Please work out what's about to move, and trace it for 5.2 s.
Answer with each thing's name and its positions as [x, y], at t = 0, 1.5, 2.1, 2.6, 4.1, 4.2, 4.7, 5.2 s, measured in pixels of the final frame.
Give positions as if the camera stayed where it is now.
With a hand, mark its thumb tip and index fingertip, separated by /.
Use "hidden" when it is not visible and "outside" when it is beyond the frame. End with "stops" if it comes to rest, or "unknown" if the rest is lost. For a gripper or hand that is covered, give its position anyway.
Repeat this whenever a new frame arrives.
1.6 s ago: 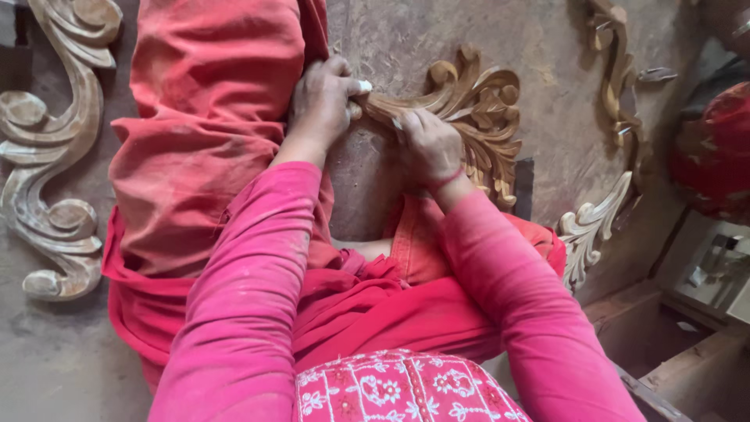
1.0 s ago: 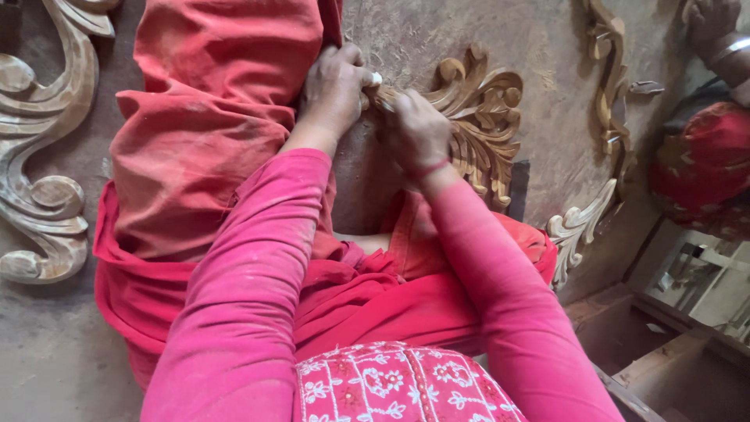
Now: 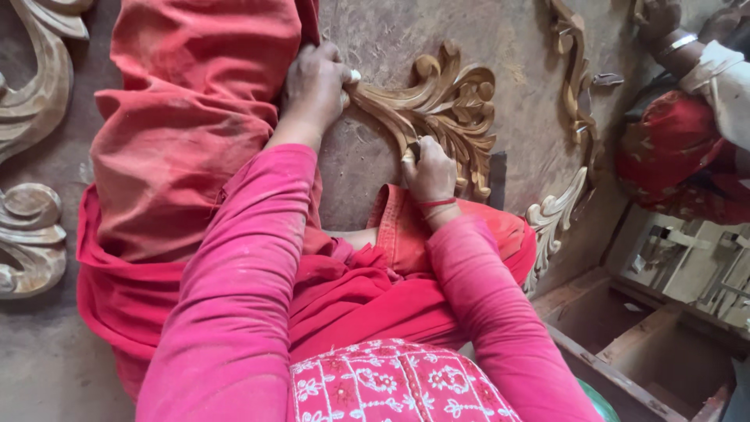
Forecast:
brown carved wooden leaf ornament: [441, 108] [463, 91] [450, 72] [457, 66] [447, 75] [448, 70] [444, 76] [451, 71]
small folded piece of sandpaper: [414, 148] [461, 134] [442, 104] [426, 97] [454, 122] [451, 110] [448, 130] [447, 107]
left hand: [346, 89]/[357, 79] [399, 118]/[415, 69] [396, 110]/[410, 63] [394, 107]/[410, 67] [389, 108]/[405, 59] [395, 109]/[403, 56] [387, 100]/[401, 60] [391, 107]/[406, 62]
right hand: [408, 143]/[417, 138] [453, 136]/[465, 130] [437, 102]/[445, 97] [432, 99]/[436, 94] [447, 120]/[455, 116] [450, 113]/[456, 112] [445, 124]/[455, 121] [444, 112]/[451, 104]

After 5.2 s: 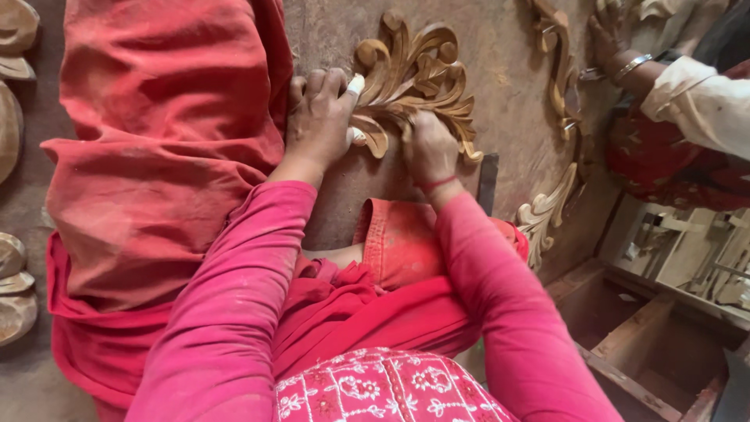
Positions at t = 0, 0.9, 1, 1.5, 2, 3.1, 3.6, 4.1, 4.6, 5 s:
brown carved wooden leaf ornament: [408, 89] [401, 95] [402, 95] [410, 95] [414, 84] [384, 76] [379, 85] [373, 85] [378, 77] [381, 86]
small folded piece of sandpaper: [409, 124] [422, 148] [412, 139] [418, 132] [401, 111] [396, 66] [401, 41] [402, 81] [397, 92] [396, 136]
left hand: [350, 129]/[360, 83] [350, 131]/[355, 82] [349, 132]/[353, 84] [351, 137]/[357, 85] [358, 143]/[353, 93] [355, 142]/[347, 100] [356, 140]/[347, 103] [349, 138]/[342, 107] [337, 121]/[340, 106] [338, 120]/[340, 106]
right hand: [407, 129]/[413, 120] [412, 143]/[423, 139] [407, 138]/[414, 132] [409, 129]/[419, 124] [393, 97]/[405, 99] [389, 55]/[403, 52] [392, 45]/[405, 42] [393, 76]/[406, 74] [386, 90]/[398, 93] [402, 107]/[409, 107]

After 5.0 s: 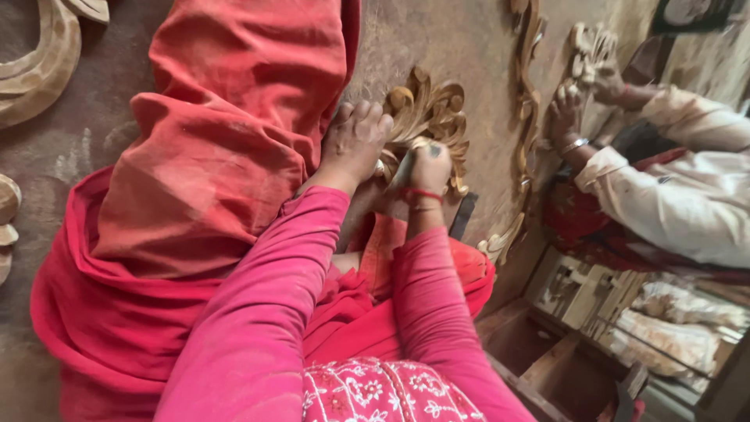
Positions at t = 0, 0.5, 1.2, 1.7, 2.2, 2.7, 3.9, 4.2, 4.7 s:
brown carved wooden leaf ornament: [422, 122] [413, 119] [439, 119] [431, 120] [431, 117] [442, 119] [447, 144] stops
small folded piece of sandpaper: [408, 164] [429, 106] [422, 145] [424, 116] [412, 123] [414, 129] [423, 111] [426, 108] [439, 101]
left hand: [374, 140]/[382, 130] [377, 160]/[384, 130] [384, 163]/[392, 128] [386, 167]/[397, 126] [391, 165]/[399, 125] [388, 164]/[401, 123] [430, 120]/[420, 100] [430, 115]/[424, 106] [440, 100]/[440, 96]
right hand: [421, 141]/[424, 142] [423, 97]/[436, 102] [424, 128]/[429, 131] [431, 106]/[434, 113] [423, 105]/[428, 110] [420, 117]/[423, 121] [460, 125]/[484, 116] stops

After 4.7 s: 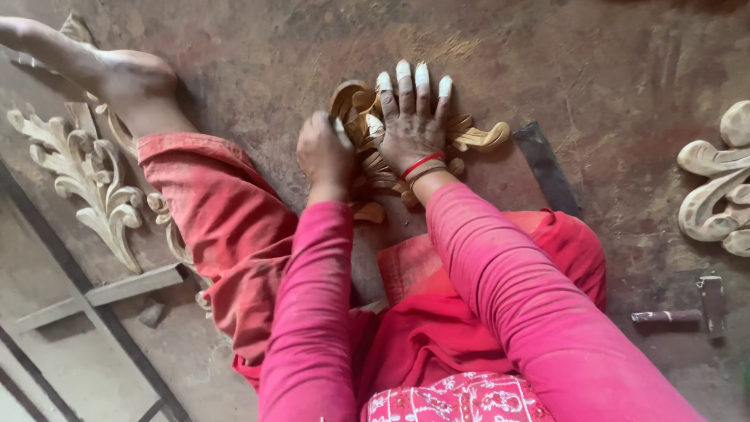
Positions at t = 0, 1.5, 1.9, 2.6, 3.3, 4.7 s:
small folded piece of sandpaper: [335, 124] hidden [339, 138] [326, 132] [342, 140] [342, 125]
left hand: [337, 122]/[329, 122] [337, 113]/[334, 110] [336, 138]/[332, 137] [333, 128]/[325, 131] [350, 136]/[342, 144] [352, 121]/[341, 122]

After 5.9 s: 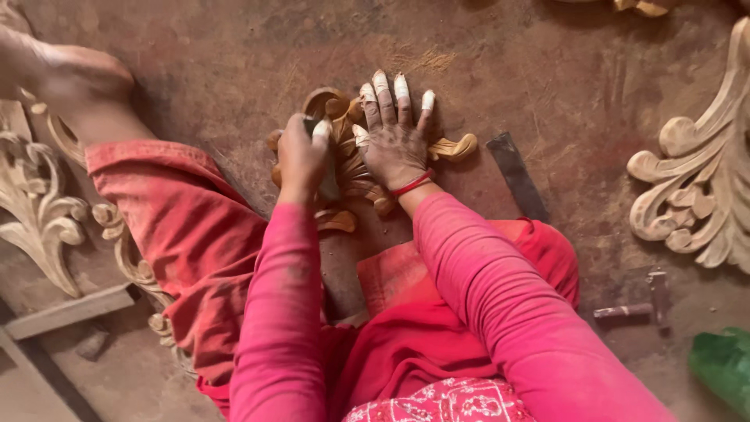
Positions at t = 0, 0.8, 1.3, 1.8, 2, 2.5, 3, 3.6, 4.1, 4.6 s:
brown carved wooden leaf ornament: [352, 155] [360, 157] [359, 155] [356, 151] [355, 155] [357, 154] [353, 148] [267, 216] [289, 172] [279, 174]
small folded piece of sandpaper: [313, 129] [341, 119] [336, 129] [331, 138] [342, 133] [342, 127] [342, 120] [278, 212] [284, 160] [267, 164]
left hand: [325, 119]/[311, 117] [342, 121]/[337, 119] [343, 123]/[339, 121] [336, 140]/[325, 140] [343, 136]/[333, 131] [346, 126]/[344, 126] [339, 118]/[336, 117] [255, 206]/[256, 196] [273, 181]/[240, 162] [270, 185]/[240, 163]
right hand: [352, 126]/[364, 81] [357, 125]/[369, 83] [357, 122]/[371, 81] [361, 124]/[372, 81] [361, 126]/[372, 81] [356, 122]/[369, 80] [359, 120]/[370, 78] [273, 222]/[261, 187] [292, 173]/[285, 158] [274, 170]/[269, 164]

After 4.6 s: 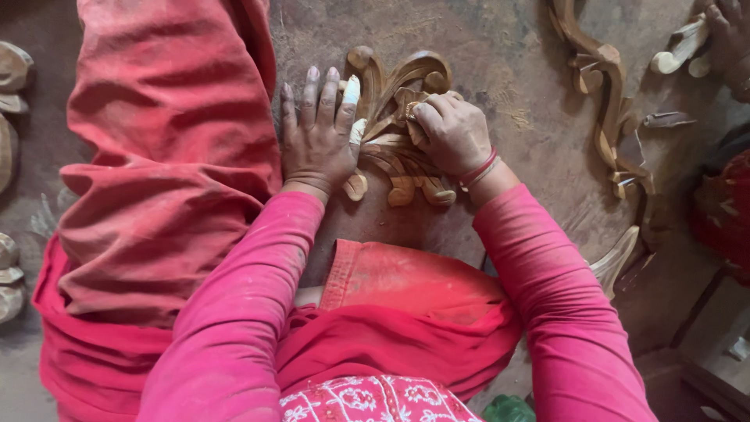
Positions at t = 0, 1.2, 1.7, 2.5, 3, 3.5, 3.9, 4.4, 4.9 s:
brown carved wooden leaf ornament: [393, 127] [396, 122] [397, 123] [401, 129] [404, 127] stops
small folded piece of sandpaper: [412, 113] [436, 115] [450, 164] [427, 166] [446, 165] [469, 174] [442, 172] [417, 156] [402, 156]
right hand: [411, 122]/[420, 115] [434, 122]/[444, 123] [444, 171]/[453, 163] [429, 164]/[435, 162] [436, 164]/[444, 160] [458, 172]/[472, 166] [428, 168]/[439, 160] [414, 158]/[417, 150] [407, 160]/[410, 146]

